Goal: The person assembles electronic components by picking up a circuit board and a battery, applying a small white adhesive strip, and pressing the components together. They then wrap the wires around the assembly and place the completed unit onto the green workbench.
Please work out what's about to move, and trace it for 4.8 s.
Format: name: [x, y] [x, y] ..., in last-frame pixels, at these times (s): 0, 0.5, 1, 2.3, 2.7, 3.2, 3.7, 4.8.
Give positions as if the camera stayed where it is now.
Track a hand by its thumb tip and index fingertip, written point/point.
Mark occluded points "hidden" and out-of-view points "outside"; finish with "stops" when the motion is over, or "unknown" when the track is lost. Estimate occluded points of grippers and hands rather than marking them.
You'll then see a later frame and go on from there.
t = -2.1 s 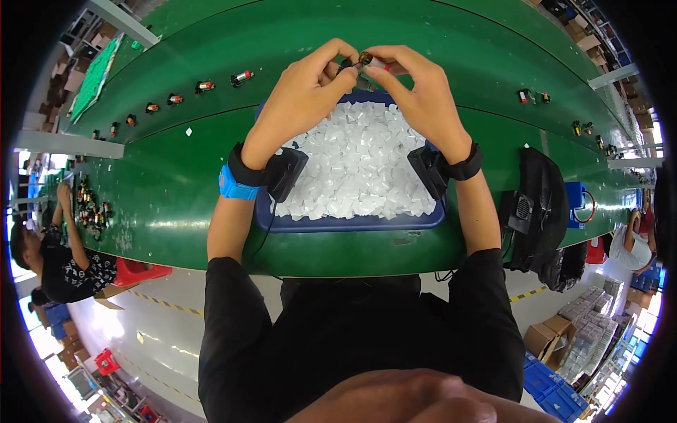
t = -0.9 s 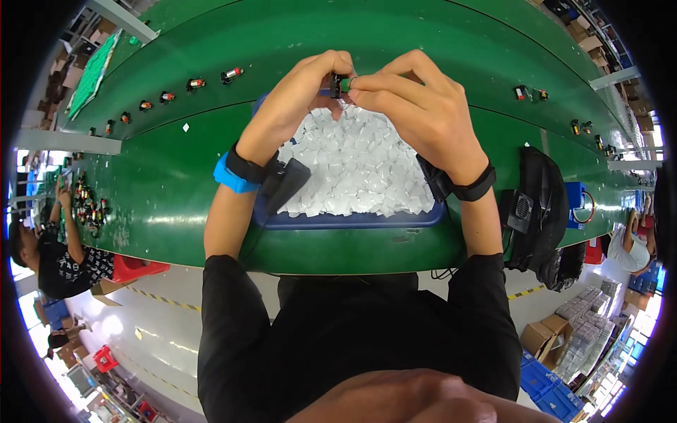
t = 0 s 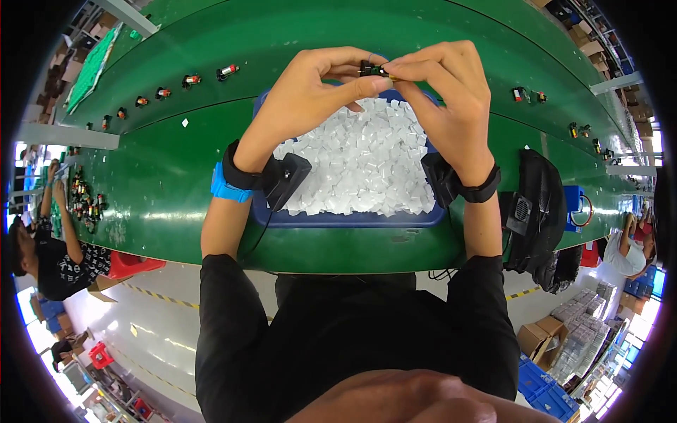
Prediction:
battery and circuit board assembly: [379, 72] [391, 69] [403, 54] [256, 66] [242, 67] stops
battery and circuit board assembly: [520, 95] [520, 95] [520, 95] [517, 91] [505, 91] [363, 62] [371, 48] [381, 72]
left hand: [386, 87]/[386, 65] [391, 82]/[395, 60] [386, 72]/[385, 41] [253, 66]/[241, 72] [267, 34]/[266, 36] [365, 55]/[368, 86] [362, 42]/[373, 55] [369, 76]/[372, 72]
right hand: [404, 78]/[398, 68] [404, 70]/[407, 54] [401, 70]/[406, 55] [511, 83]/[518, 90] [508, 88]/[512, 91] [385, 69]/[381, 62] [397, 71]/[395, 63] [409, 59]/[410, 47]

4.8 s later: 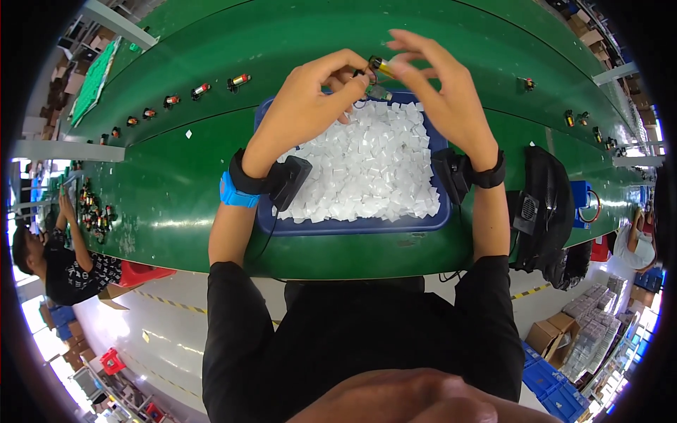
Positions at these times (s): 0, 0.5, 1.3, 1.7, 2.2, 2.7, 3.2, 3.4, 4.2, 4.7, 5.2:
battery and circuit board assembly: [376, 77] [363, 94] [372, 74] [373, 56] [380, 63] [382, 69] [384, 78] [373, 66] [376, 82] [390, 77] [388, 71]
left hand: [365, 81]/[368, 77] [347, 65]/[362, 77] [378, 88]/[378, 65] [368, 67]/[368, 39] [374, 79]/[373, 41] [375, 81]/[378, 46] [374, 88]/[387, 60] [366, 77]/[376, 51] [365, 74]/[382, 79] [373, 64]/[388, 82] [372, 67]/[388, 86]
right hand: [404, 61]/[405, 49] [383, 98]/[379, 83] [393, 79]/[388, 71] [385, 80]/[390, 66] [388, 77]/[384, 61] [391, 79]/[387, 86] [394, 86]/[394, 111] [394, 82]/[411, 80] [388, 110]/[390, 74] [400, 86]/[402, 52] [388, 100]/[398, 82]

